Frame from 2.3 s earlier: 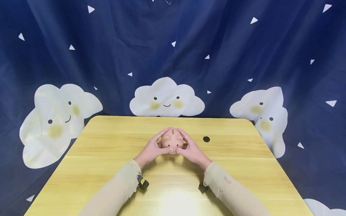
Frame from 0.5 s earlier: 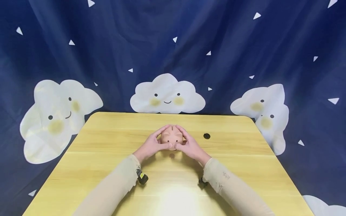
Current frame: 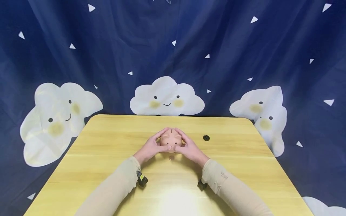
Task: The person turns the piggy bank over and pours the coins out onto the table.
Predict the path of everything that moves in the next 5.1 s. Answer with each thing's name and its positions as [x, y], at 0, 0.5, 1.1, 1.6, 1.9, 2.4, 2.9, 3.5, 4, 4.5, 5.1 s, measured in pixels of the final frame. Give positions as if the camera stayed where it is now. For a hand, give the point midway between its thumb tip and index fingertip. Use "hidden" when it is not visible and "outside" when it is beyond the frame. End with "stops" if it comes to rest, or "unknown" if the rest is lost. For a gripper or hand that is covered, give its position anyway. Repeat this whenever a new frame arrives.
pink piggy bank: [171, 140] [172, 138] [171, 139] [171, 139] [171, 138] [173, 138] [172, 141] [171, 140] [174, 127] [171, 138] [172, 130]
left hand: [169, 137] [170, 135] [168, 138] [168, 138] [169, 135] [169, 138] [169, 140] [167, 138] [169, 129] [168, 136] [168, 131]
right hand: [173, 137] [175, 135] [173, 138] [173, 138] [174, 135] [175, 138] [174, 140] [173, 138] [176, 129] [173, 136] [174, 131]

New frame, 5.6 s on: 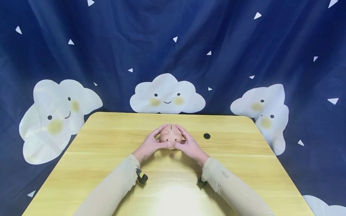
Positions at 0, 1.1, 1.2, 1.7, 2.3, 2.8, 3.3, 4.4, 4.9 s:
left hand: [167, 134] [168, 127] [168, 127] [169, 129] [168, 126] [167, 132] [168, 133] [169, 131] [170, 131]
right hand: [173, 134] [174, 127] [174, 127] [175, 129] [174, 126] [173, 132] [174, 132] [175, 131] [177, 131]

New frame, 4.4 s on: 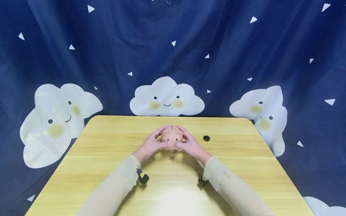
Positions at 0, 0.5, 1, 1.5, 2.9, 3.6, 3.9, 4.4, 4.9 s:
pink piggy bank: [172, 137] [174, 134] [172, 137] [170, 136] [171, 130] [172, 136] [175, 121] [184, 122] [183, 125]
left hand: [168, 133] [170, 133] [167, 135] [167, 131] [167, 129] [168, 133] [171, 119] [180, 119] [179, 124]
right hand: [175, 133] [177, 133] [174, 135] [174, 131] [175, 128] [175, 133] [179, 119] [187, 119] [185, 124]

